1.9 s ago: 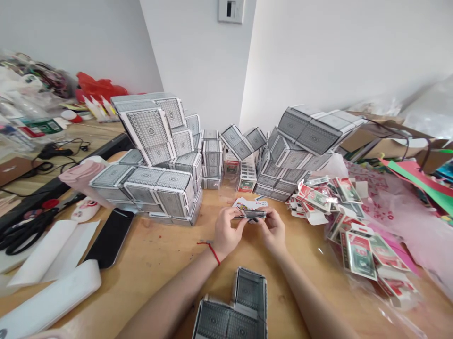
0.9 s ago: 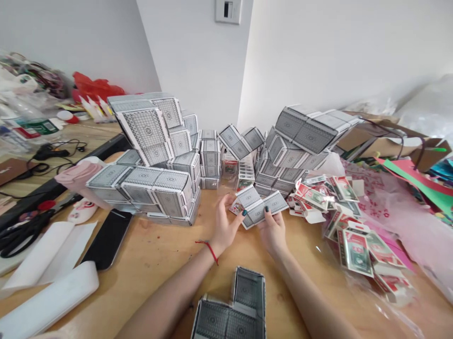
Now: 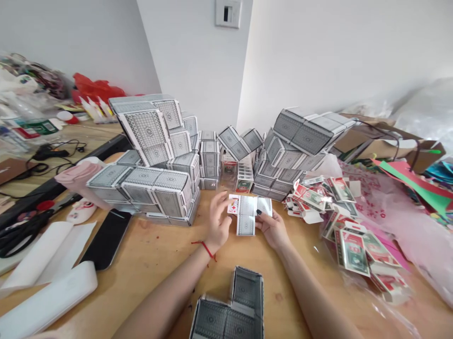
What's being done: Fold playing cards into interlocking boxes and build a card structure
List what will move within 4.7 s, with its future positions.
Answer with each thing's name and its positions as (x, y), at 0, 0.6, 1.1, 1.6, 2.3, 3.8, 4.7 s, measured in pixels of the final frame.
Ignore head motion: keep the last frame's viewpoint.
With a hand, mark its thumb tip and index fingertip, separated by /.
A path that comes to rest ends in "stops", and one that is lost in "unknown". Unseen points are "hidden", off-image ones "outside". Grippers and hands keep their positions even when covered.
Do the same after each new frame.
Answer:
folded interlocked grey-backed card piece: (251, 212) (246, 218) (245, 220) (244, 218) (238, 222) (240, 219) (246, 215)
red diamond face card: (233, 206) (230, 212) (230, 209) (229, 207) (228, 207) (227, 206) (238, 233)
left hand: (230, 214)/(237, 203) (232, 208)/(234, 207) (234, 208)/(239, 209) (236, 210)/(236, 205) (232, 211)/(235, 206) (235, 210)/(234, 205) (234, 213)/(234, 212)
right hand: (260, 214)/(259, 209) (255, 218)/(256, 209) (254, 219)/(255, 210) (255, 219)/(252, 212) (244, 230)/(246, 209) (247, 226)/(250, 208) (278, 211)/(254, 212)

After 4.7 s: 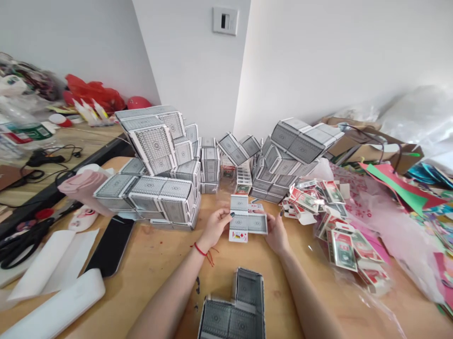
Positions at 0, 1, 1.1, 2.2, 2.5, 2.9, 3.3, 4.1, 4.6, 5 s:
folded interlocked grey-backed card piece: (246, 218) (251, 218) (251, 219) (229, 216) (230, 216) (232, 218) (232, 218) (237, 210) (232, 201) (222, 209)
left hand: (234, 217)/(234, 216) (238, 227)/(238, 204) (238, 228)/(241, 207) (209, 198)/(218, 201) (214, 200)/(219, 203) (216, 199)/(221, 204) (215, 200)/(223, 202) (242, 222)/(243, 220) (229, 207)/(237, 205) (208, 199)/(215, 195)
right hand: (276, 214)/(254, 215) (248, 227)/(247, 222) (249, 228)/(247, 222) (235, 234)/(233, 245) (235, 234)/(233, 247) (234, 236)/(235, 249) (234, 236)/(237, 248) (238, 230)/(238, 245) (242, 230)/(237, 236) (239, 233)/(235, 235)

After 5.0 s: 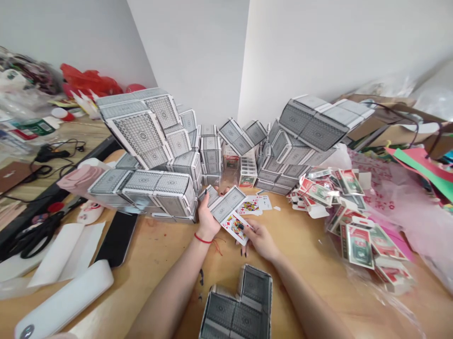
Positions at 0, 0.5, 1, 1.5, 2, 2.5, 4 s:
folded interlocked grey-backed card piece: (224, 202) (226, 203) (225, 203) (227, 203) (234, 209) (232, 213) (237, 217)
red diamond face card: (237, 227) (238, 225) (238, 225) (239, 225) (240, 230) (238, 234) (239, 237)
left hand: (209, 193)/(217, 188) (210, 191)/(213, 184) (212, 193)/(212, 187) (214, 194)/(212, 186) (220, 197)/(220, 188) (211, 193)/(223, 193) (214, 196)/(227, 202)
right hand: (242, 228)/(239, 229) (241, 225)/(239, 228) (243, 225)/(239, 224) (242, 224)/(238, 223) (240, 224)/(240, 229) (241, 236)/(236, 240) (238, 232)/(237, 230)

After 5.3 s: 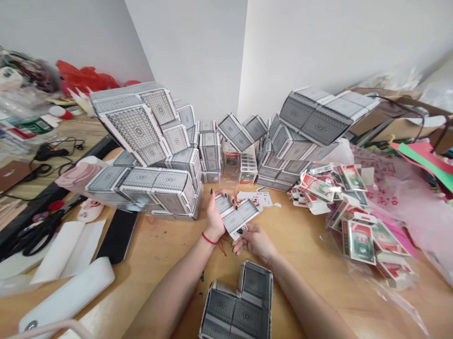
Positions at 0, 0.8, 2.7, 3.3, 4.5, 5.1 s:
folded interlocked grey-backed card piece: (237, 215) (237, 215) (251, 201) (256, 200) (260, 204) (255, 205)
red diamond face card: (239, 232) (239, 232) (247, 217) hidden hidden hidden
right hand: (237, 230)/(238, 235) (241, 232)/(240, 238) (249, 214)/(244, 224) (254, 211)/(250, 227) (257, 212)/(255, 221) (254, 214)/(250, 225)

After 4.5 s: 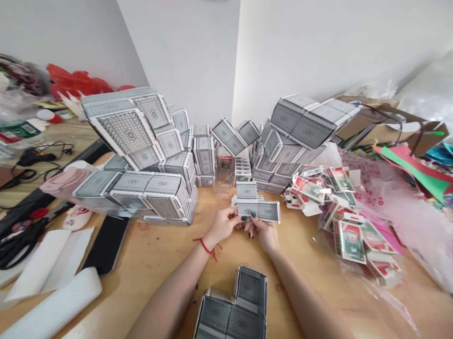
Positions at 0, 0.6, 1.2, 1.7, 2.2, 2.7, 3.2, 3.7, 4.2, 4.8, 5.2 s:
folded interlocked grey-backed card piece: (254, 207) (249, 208) (235, 201) (231, 213) (226, 212) stops
left hand: (247, 217)/(240, 223) (245, 220)/(243, 224) (220, 203)/(223, 204) (223, 203)/(226, 202) (225, 207)/(224, 200) (223, 206)/(221, 199) (224, 207)/(223, 200) (226, 209)/(222, 202) stops
right hand: (252, 215)/(249, 224) (249, 217)/(245, 228) (251, 215)/(250, 209) (248, 218)/(252, 201) (261, 211)/(263, 205) (270, 208)/(270, 209) (267, 209)/(264, 208) (260, 212)/(258, 207) stops

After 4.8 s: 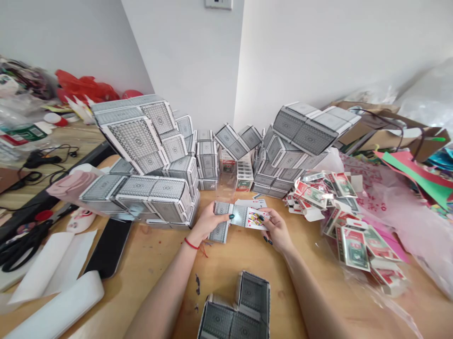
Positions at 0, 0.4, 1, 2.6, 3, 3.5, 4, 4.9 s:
left hand: (232, 216)/(227, 206) (230, 216)/(225, 207) (231, 216)/(227, 206) (235, 219)/(230, 208) (237, 220)/(232, 209) stops
right hand: (262, 217)/(260, 213) (262, 217)/(259, 212) (262, 217)/(260, 213) (254, 217)/(251, 210) (254, 219)/(252, 211) (250, 221)/(251, 216) (249, 221)/(252, 215) (251, 215)/(253, 217)

